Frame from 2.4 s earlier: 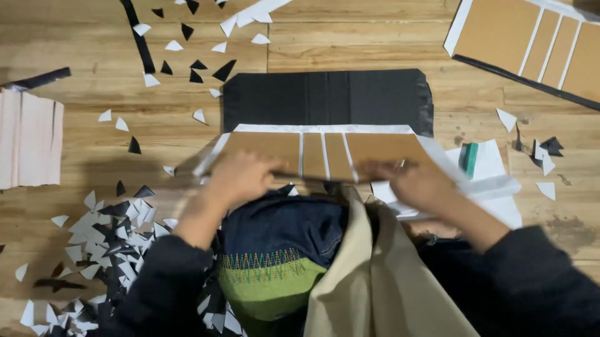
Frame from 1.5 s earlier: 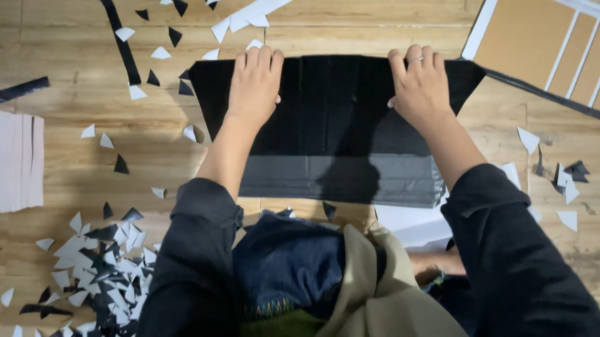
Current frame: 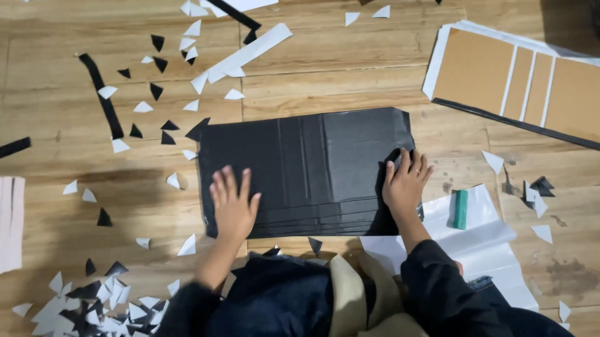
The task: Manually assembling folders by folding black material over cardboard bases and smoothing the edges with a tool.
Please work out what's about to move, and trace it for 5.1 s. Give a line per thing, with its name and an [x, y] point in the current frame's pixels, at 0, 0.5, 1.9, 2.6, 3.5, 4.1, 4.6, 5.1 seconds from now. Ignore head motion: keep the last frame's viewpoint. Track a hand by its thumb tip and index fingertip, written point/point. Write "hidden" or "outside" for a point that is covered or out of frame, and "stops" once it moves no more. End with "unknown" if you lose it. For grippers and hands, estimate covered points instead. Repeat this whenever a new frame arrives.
black-covered cardboard folder: hidden hidden hidden hidden hidden [572, 129] [578, 149] [316, 185]
green smoothing tool: [460, 209] [465, 197] [396, 190] [324, 190] hidden hidden [473, 204] [473, 204]
left hand: [258, 195]/[247, 171] [274, 217]/[241, 182] [268, 213]/[245, 179] [254, 202]/[243, 181] [264, 209]/[245, 177] [265, 208]/[247, 175] [266, 210]/[243, 179] [246, 220]/[230, 206]
right hand: [390, 163]/[404, 150] [455, 211]/[474, 195] [394, 197]/[399, 193] [327, 204]/[327, 199] [460, 104]/[458, 90] [439, 121]/[456, 104] [498, 134]/[507, 126] [302, 262]/[307, 230]

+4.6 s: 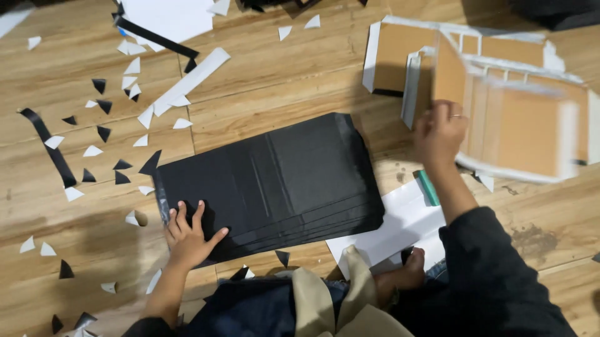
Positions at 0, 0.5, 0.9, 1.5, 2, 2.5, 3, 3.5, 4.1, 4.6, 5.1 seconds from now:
black-covered cardboard folder: [497, 122] [261, 197] [248, 218] [254, 214] [245, 220] [248, 230] [239, 208] [230, 142] [245, 166] [250, 177] [251, 174]
left hand: [227, 230]/[201, 203] [207, 244]/[191, 232] [165, 250]/[141, 243] [213, 271]/[210, 267] [203, 273]/[202, 272] [200, 276]/[209, 261] [164, 232]/[175, 222] [145, 150]/[142, 126] [179, 170]/[181, 139] [268, 206]/[257, 171] [260, 211]/[255, 180]
right hand: [428, 120]/[432, 111] [260, 276]/[259, 243] [312, 232]/[288, 225] [331, 237]/[321, 227] [317, 232]/[299, 223] [327, 244]/[301, 236] [342, 197]/[321, 189] [310, 126]/[289, 88] [310, 145]/[288, 110] [304, 145]/[282, 126] [308, 167]/[318, 146]

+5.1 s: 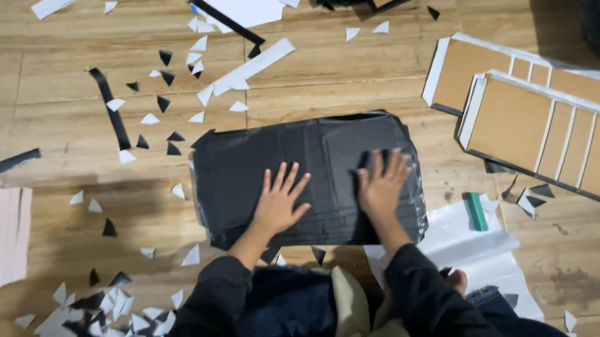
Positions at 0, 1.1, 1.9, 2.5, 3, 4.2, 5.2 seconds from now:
black-covered cardboard folder: [561, 139] [561, 139] [561, 139] [561, 139] [561, 139] [561, 139] [558, 120]
green smoothing tool: [476, 212] [324, 200] [297, 214] [344, 201] [381, 191] [444, 220] [444, 220]
left hand: [309, 207]/[309, 175] [277, 227]/[242, 185] [259, 210]/[244, 183] [258, 207]/[236, 178] [260, 208]/[239, 183] [283, 225]/[243, 182] [282, 219]/[241, 179]
right hand: [361, 171]/[376, 151] [332, 220]/[325, 209] [308, 222]/[304, 223] [239, 236]/[243, 241] [385, 205]/[385, 199] [456, 186]/[467, 185] [550, 165]/[598, 142]

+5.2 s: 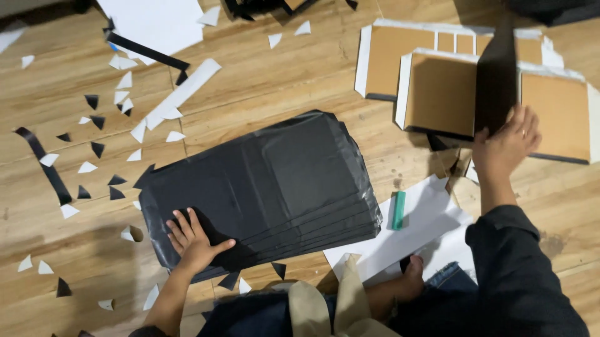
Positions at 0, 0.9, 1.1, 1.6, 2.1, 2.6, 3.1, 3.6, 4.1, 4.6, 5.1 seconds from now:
black-covered cardboard folder: [497, 84] [252, 239] [253, 235] [239, 247] [221, 183] [235, 181] [249, 187] [251, 187] [245, 189] [245, 194] [245, 194]
green smoothing tool: [398, 210] [398, 210] [398, 210] [398, 210] [398, 210] [398, 210] [398, 210] [398, 210] [398, 210] [328, 220] [252, 231]
left hand: [236, 241]/[188, 210] [224, 298]/[220, 269] [216, 296]/[225, 269] [185, 312]/[190, 289] [147, 215]/[122, 203] [177, 201]/[157, 154] [194, 202]/[182, 163] [219, 206]/[213, 171] [247, 217]/[239, 191] [224, 242]/[183, 213] [225, 247]/[185, 213]
right hand: [485, 135]/[520, 105] [324, 258]/[300, 234] [314, 269]/[287, 248] [307, 265]/[283, 261] [274, 167]/[249, 146] [282, 163]/[257, 124] [288, 170]/[268, 133] [292, 170]/[271, 135] [255, 201]/[257, 179] [352, 190]/[362, 180] [258, 243]/[260, 225]

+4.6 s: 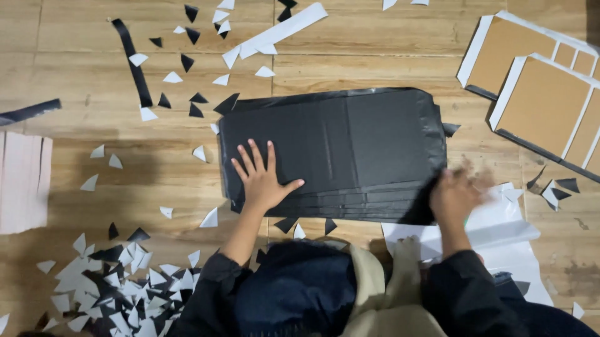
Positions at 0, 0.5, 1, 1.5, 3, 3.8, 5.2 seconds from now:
black-covered cardboard folder: [562, 117] [562, 117] [562, 117] [562, 117] [562, 117] [542, 120] [328, 189]
green smoothing tool: [400, 192] [328, 181] [418, 175] hidden hidden [482, 199] [482, 199]
left hand: [303, 183]/[270, 144] [301, 188]/[269, 145] [299, 186]/[269, 145] [291, 175]/[269, 148] [282, 173]/[270, 149] [281, 174]/[272, 150] [272, 223]/[292, 210]
right hand: [441, 171]/[450, 165] [328, 195]/[335, 179] [413, 186]/[420, 176] [261, 207]/[247, 209] [495, 152]/[508, 151] [472, 123]/[470, 127] [379, 218]/[363, 210]

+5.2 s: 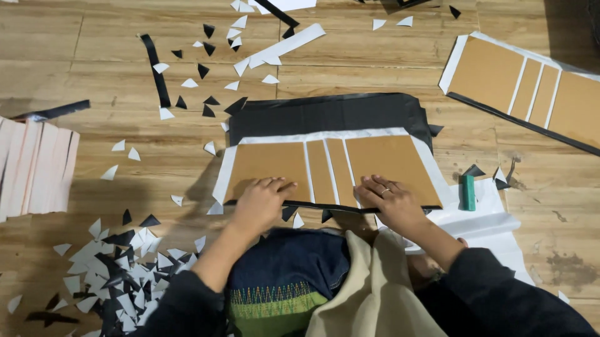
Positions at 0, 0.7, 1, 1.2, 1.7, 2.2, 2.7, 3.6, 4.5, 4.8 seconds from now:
black-covered cardboard folder: [328, 170] [331, 150] [327, 177] [327, 179] [334, 115] [326, 108] [325, 127] stops
green smoothing tool: [468, 192] [468, 192] [468, 192] [468, 192] [468, 192] [468, 192] [468, 192] [468, 192] [367, 166] [364, 162]
left hand: [278, 199]/[295, 188] [269, 166]/[283, 158] [269, 209]/[284, 193] [264, 215]/[284, 194] [271, 124]/[271, 102] [273, 114]/[278, 64] [278, 128]/[286, 90] [313, 153]/[305, 125] [314, 166]/[304, 129] [316, 168]/[304, 130]
right hand: [374, 197]/[359, 188] [400, 175]/[384, 158] [392, 216]/[371, 205] [396, 208]/[376, 199] [392, 117]/[386, 95] [375, 105]/[371, 61] [367, 122]/[358, 87] [381, 136]/[394, 119] [368, 192]/[371, 171] [362, 175]/[367, 170]

